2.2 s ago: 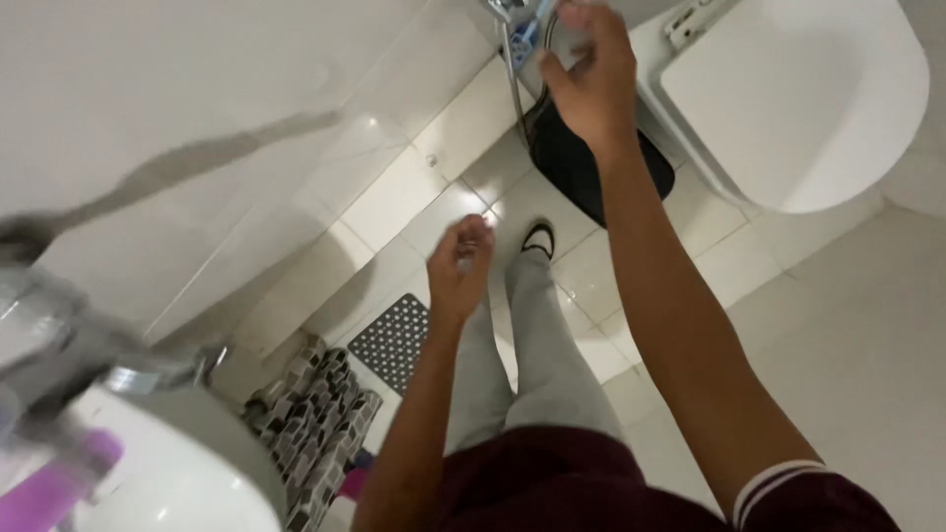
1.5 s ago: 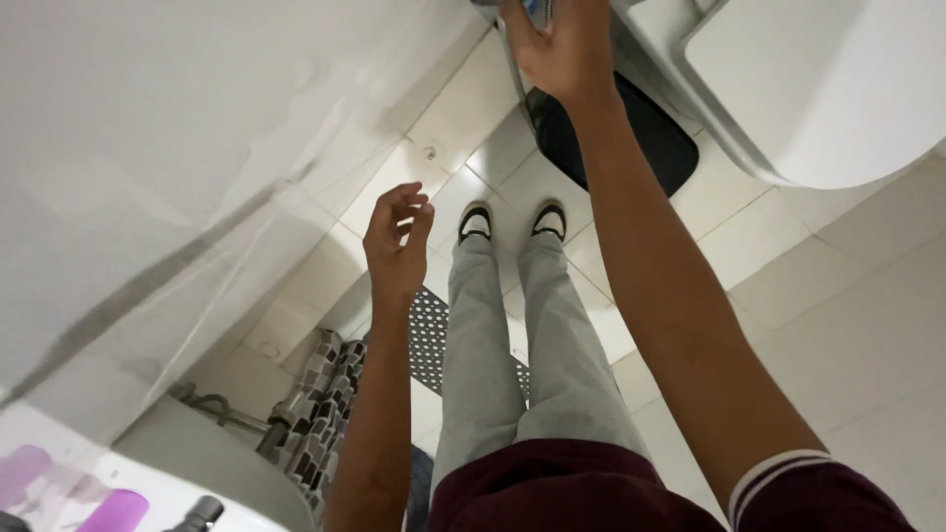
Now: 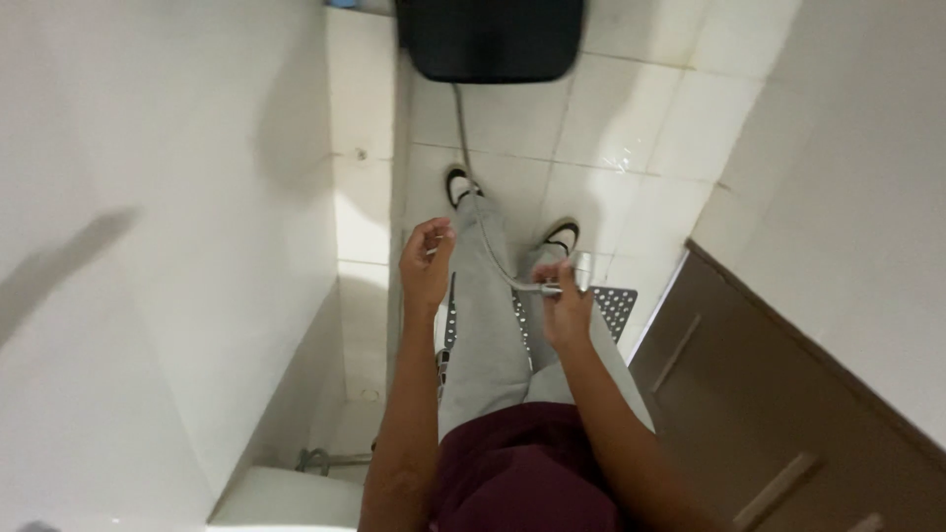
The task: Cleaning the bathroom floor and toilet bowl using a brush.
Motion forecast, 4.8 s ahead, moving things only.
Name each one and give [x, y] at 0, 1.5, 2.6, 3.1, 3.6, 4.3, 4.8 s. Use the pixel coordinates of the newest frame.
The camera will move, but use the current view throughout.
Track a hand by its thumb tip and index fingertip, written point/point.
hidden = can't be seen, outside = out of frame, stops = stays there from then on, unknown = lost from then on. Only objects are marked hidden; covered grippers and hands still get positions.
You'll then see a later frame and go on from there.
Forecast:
chrome bidet sprayer: [576, 278] [699, 273] [693, 262] [713, 263] [711, 239] [686, 262] [649, 258]
left hand: [449, 235]/[446, 223] [715, 278]/[687, 268] [703, 266]/[685, 257] [722, 266]/[704, 253] [717, 245]/[700, 231] [702, 259]/[677, 258] [663, 257]/[638, 260]
right hand: [565, 263]/[555, 266] [682, 264]/[672, 264] [678, 254]/[670, 255] [693, 250]/[686, 252] [693, 232]/[683, 240] [667, 252]/[657, 252] [632, 253]/[616, 254]

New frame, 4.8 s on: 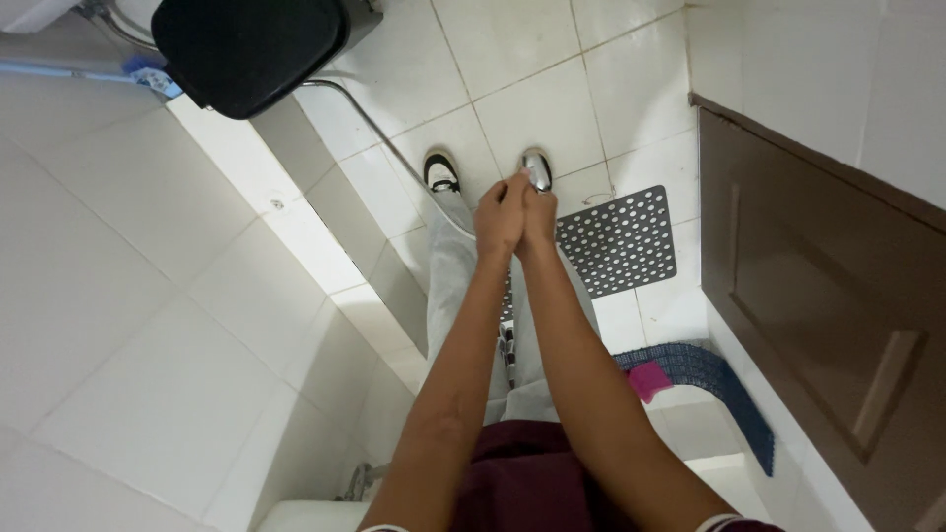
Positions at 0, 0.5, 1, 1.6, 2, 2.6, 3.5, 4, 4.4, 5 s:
chrome bidet sprayer: [537, 173] [496, 171] [494, 175] [486, 166] [526, 161] [579, 176] [268, 218] outside outside outside
left hand: [524, 172]/[521, 184] [464, 183]/[481, 176] [461, 215]/[471, 217] [458, 216]/[468, 226] [478, 204]/[481, 212] [523, 207]/[516, 211] [276, 252]/[275, 226] [48, 226]/[36, 216] outside [6, 166]/[15, 158]
right hand: [522, 175]/[509, 184] [471, 184]/[472, 189] [470, 181]/[478, 189] [460, 175]/[466, 183] [496, 159]/[501, 171] [555, 166]/[559, 184] [245, 261]/[254, 237] outside outside outside

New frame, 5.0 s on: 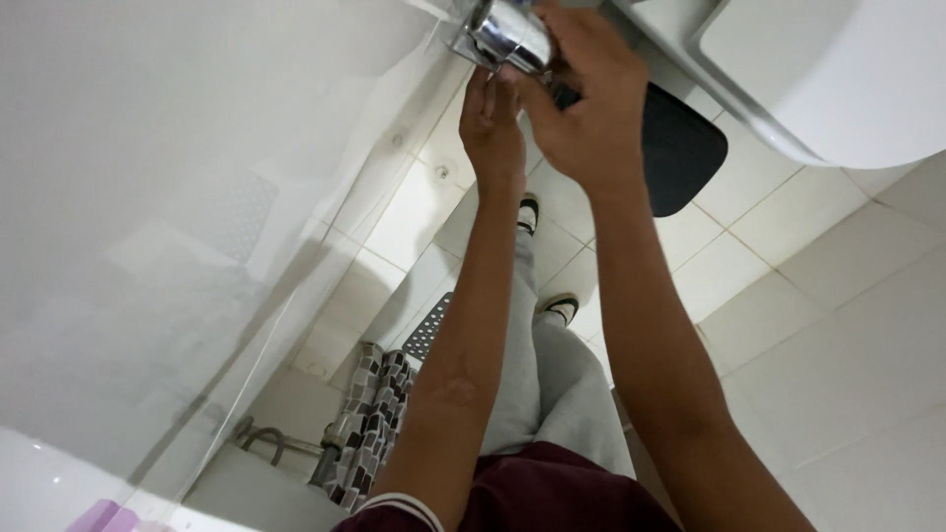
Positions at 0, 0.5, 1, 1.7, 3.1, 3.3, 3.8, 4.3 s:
chrome bidet sprayer: [511, 35] [496, 34] [508, 62] [508, 62] hidden hidden hidden hidden
blue long-handled scrub brush: [518, 19] [518, 19] [518, 19] [537, 18] [667, 329] [641, 326] [634, 313] [651, 282]
left hand: [504, 82]/[488, 56] [511, 78]/[481, 49] [509, 96]/[482, 58] [509, 101]/[480, 57] [687, 427]/[677, 421] [651, 404]/[646, 392] [628, 378]/[623, 367] [627, 352]/[623, 345]
right hand: [508, 68]/[536, 11] [485, 71]/[513, 19] [589, 2]/outside outside [679, 435]/[681, 423] [646, 410]/[656, 401] [629, 362]/[633, 362] [655, 342]/[667, 338]

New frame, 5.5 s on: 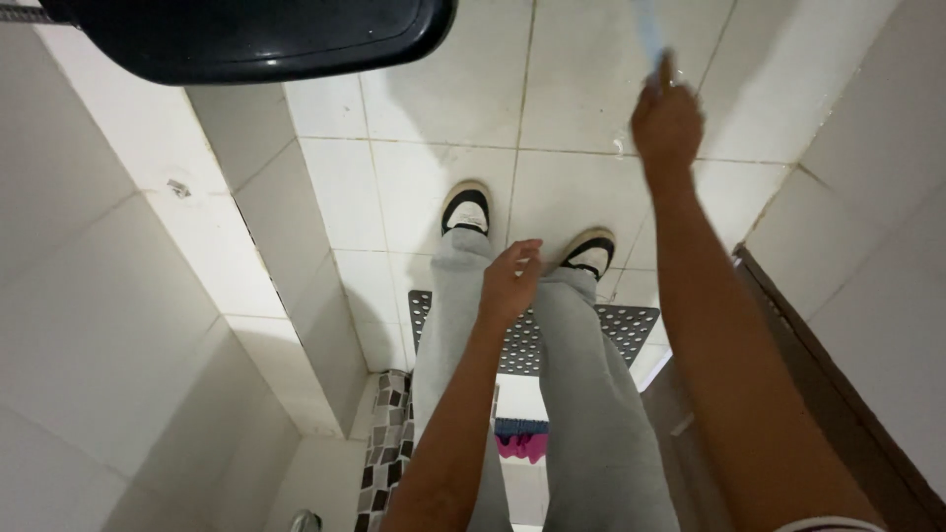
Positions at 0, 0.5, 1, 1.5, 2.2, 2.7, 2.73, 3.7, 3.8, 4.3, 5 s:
blue long-handled scrub brush: [649, 30] [663, 132] [600, 165] [626, 89] [649, 40] [654, 44] [630, 49] outside outside outside outside
left hand: [537, 257]/[539, 242] [534, 261]/[536, 249] [558, 279]/[559, 268] [541, 245]/[543, 234] [457, 175]/[453, 157] [414, 59]/[401, 53] [408, 34]/[393, 24] outside outside outside outside
right hand: [641, 89]/[664, 54] [653, 240]/[669, 222] [614, 268]/[630, 249] [632, 168]/[654, 142] [624, 165]/[650, 145] [638, 166]/[663, 149] [630, 168]/[653, 149] [760, 19]/outside outside outside outside

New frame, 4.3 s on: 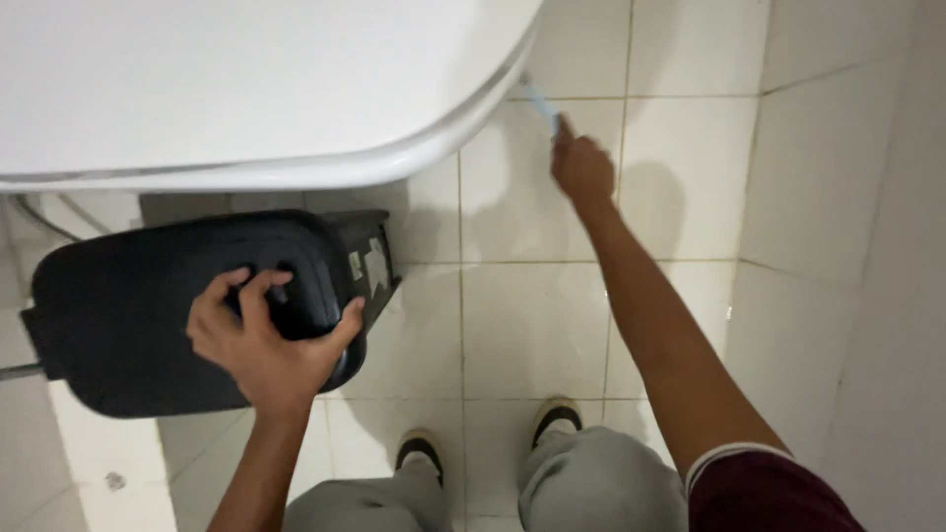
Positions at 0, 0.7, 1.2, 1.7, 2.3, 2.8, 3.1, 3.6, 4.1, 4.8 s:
blue long-handled scrub brush: [541, 103] [643, 89] [715, 79] [574, 92] [549, 119] [474, 229] [508, 199] [538, 181] [632, 122] [579, 80]
right hand: [560, 134]/[566, 115] [541, 97]/[550, 109] [714, 184]/[729, 165] [599, 169]/[613, 144] [558, 159]/[566, 133] [549, 297]/[554, 270] [555, 286]/[558, 258] [587, 274]/[598, 257] [632, 163]/[646, 138] [601, 117]/[611, 94]

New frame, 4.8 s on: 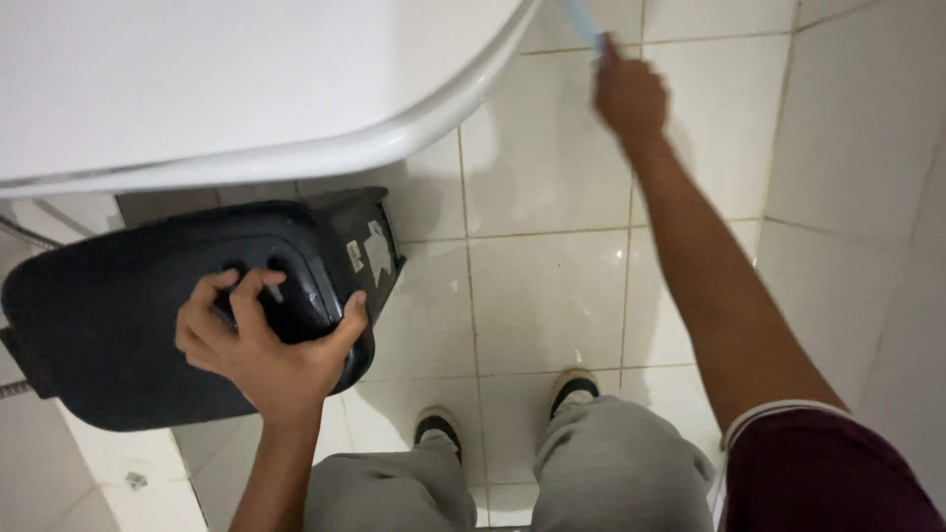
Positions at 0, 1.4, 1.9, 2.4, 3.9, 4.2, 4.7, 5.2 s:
blue long-handled scrub brush: [582, 21] [463, 331] [492, 338] [504, 356] [376, 457] [349, 399] [461, 434] [717, 357]
left hand: [351, 295]/[278, 288] [354, 243]/[271, 237] unknown
right hand: [609, 64]/[619, 36] [559, 348]/[541, 322] [590, 374]/[567, 353] [590, 428]/[579, 395] [458, 468]/[445, 443] [428, 436]/[426, 416] [538, 470]/[535, 443] [692, 417]/[707, 402]

